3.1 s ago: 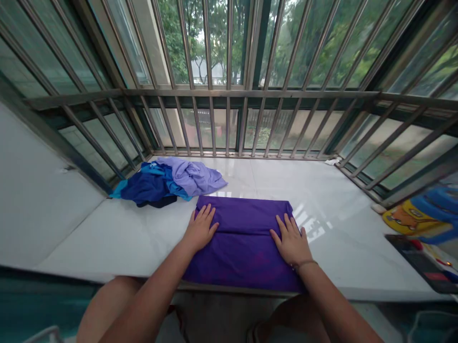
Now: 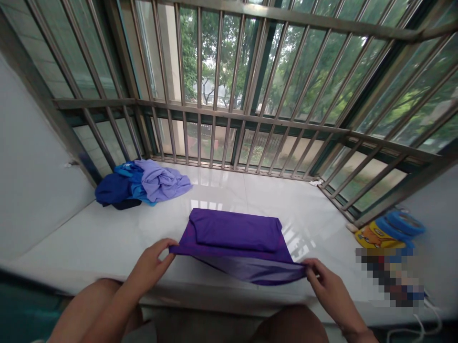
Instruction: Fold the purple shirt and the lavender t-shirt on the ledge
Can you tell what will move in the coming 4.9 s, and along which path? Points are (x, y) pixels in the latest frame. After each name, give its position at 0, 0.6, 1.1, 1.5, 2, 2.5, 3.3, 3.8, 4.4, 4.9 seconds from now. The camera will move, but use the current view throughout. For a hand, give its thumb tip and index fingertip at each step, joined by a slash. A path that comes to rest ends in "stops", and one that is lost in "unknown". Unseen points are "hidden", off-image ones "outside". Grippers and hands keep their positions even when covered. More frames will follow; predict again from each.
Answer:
dark purple shirt: (236, 246) (234, 232) (236, 227) (235, 228) (236, 230) (237, 212) (250, 239) (226, 232) (226, 236) (277, 220)
left hand: (173, 252)/(177, 248) (198, 215)/(194, 207) (194, 205)/(191, 211) (195, 207)/(191, 209) (197, 216)/(194, 213) (199, 198)/(196, 193) (200, 256)/(206, 253) (205, 215)/(206, 218) (201, 221)/(203, 221) (202, 224)/(203, 225)
right hand: (304, 267)/(300, 266) (276, 228)/(278, 223) (281, 220)/(281, 228) (279, 221)/(280, 221) (276, 222)/(274, 217) (283, 209)/(284, 209) (301, 247)/(298, 245) (232, 229)/(224, 225) (203, 261)/(196, 251) (261, 233)/(255, 225)

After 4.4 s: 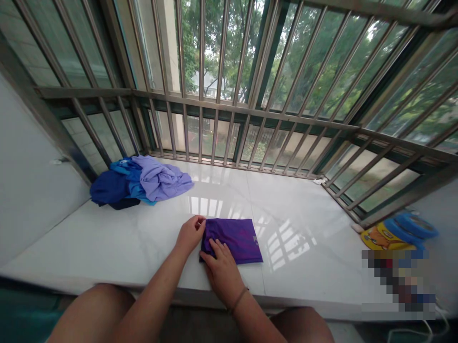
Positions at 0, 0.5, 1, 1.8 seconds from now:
dark purple shirt: (233, 240) (285, 222) (319, 224) (320, 224)
left hand: (205, 221)/(206, 221) (206, 225)/(206, 226) (206, 225)/(208, 227) (167, 184)/(166, 171)
right hand: (207, 263)/(200, 253) (266, 233)/(260, 225) (296, 229)/(289, 221) (272, 255)/(273, 244)

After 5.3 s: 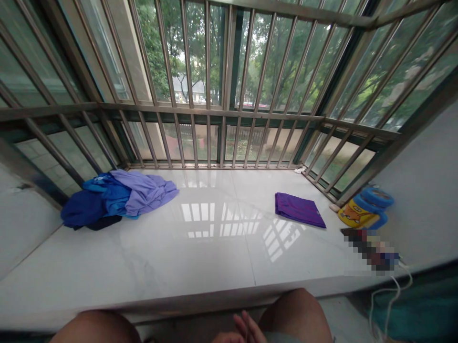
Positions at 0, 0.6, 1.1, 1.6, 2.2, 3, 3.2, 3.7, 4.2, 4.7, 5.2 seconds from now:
lavender printed t-shirt: (147, 191) (147, 191) (147, 191) (147, 191) (148, 188) (235, 269) (211, 286) (218, 330) (205, 308) (226, 241) (231, 253)

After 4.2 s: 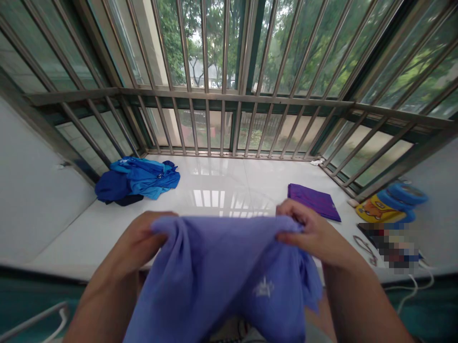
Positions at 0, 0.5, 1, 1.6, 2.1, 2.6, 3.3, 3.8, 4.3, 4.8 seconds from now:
lavender printed t-shirt: (225, 272) (238, 224) (243, 235) (241, 233) (242, 246) (211, 276) (225, 264) (229, 223) (228, 226) (218, 232)
left hand: (180, 210)/(183, 217) (223, 226)/(227, 214) (200, 233)/(199, 238) (217, 252)/(219, 247) (248, 302)/(258, 256) (203, 284)/(205, 284) (129, 247)/(135, 242) (175, 172)/(173, 165) (207, 229)/(204, 214) (207, 217)/(212, 213)
right hand: (274, 229)/(278, 219) (246, 233)/(246, 224) (292, 248)/(289, 250) (283, 240)/(279, 239) (261, 295)/(256, 305) (229, 308)/(224, 286) (297, 258)/(287, 253) (269, 172)/(270, 165) (237, 235)/(240, 220) (273, 207)/(279, 206)

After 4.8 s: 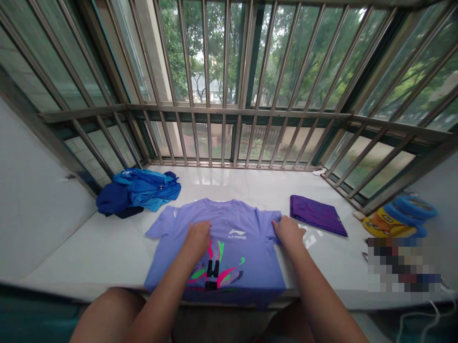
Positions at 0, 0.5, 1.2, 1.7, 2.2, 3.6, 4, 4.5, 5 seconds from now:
left hand: (207, 231)/(213, 226) (235, 213)/(238, 206) (234, 207)/(237, 200) (231, 208)/(233, 201) (232, 205)/(231, 196) (233, 203)/(235, 199) (232, 203)/(236, 197) (239, 210)/(245, 207) (253, 244)/(257, 245)
right hand: (276, 221)/(282, 220) (267, 223)/(263, 219) (269, 256)/(257, 239) (274, 241)/(275, 242) (271, 247)/(272, 245) (269, 250)/(270, 251) (268, 252)/(268, 253) (268, 251)/(268, 251) (276, 247)/(278, 246)

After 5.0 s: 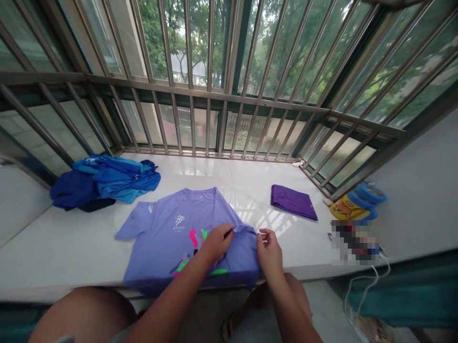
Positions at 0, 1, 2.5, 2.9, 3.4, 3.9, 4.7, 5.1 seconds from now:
lavender printed t-shirt: (192, 238) (191, 237) (218, 237) stops
left hand: (235, 231)/(239, 232) (228, 211)/(229, 202) (178, 217)/(179, 212) (176, 251)/(184, 233) (160, 239)/(172, 236) (158, 241)/(169, 240) (166, 235)/(164, 240) (195, 252)/(195, 253)
right hand: (257, 232)/(258, 231) (235, 239)/(236, 223) (209, 252)/(212, 231) (213, 251)/(209, 234) (217, 251)/(211, 246) (209, 254)/(207, 252) (202, 219)/(202, 222) (208, 194)/(205, 191)

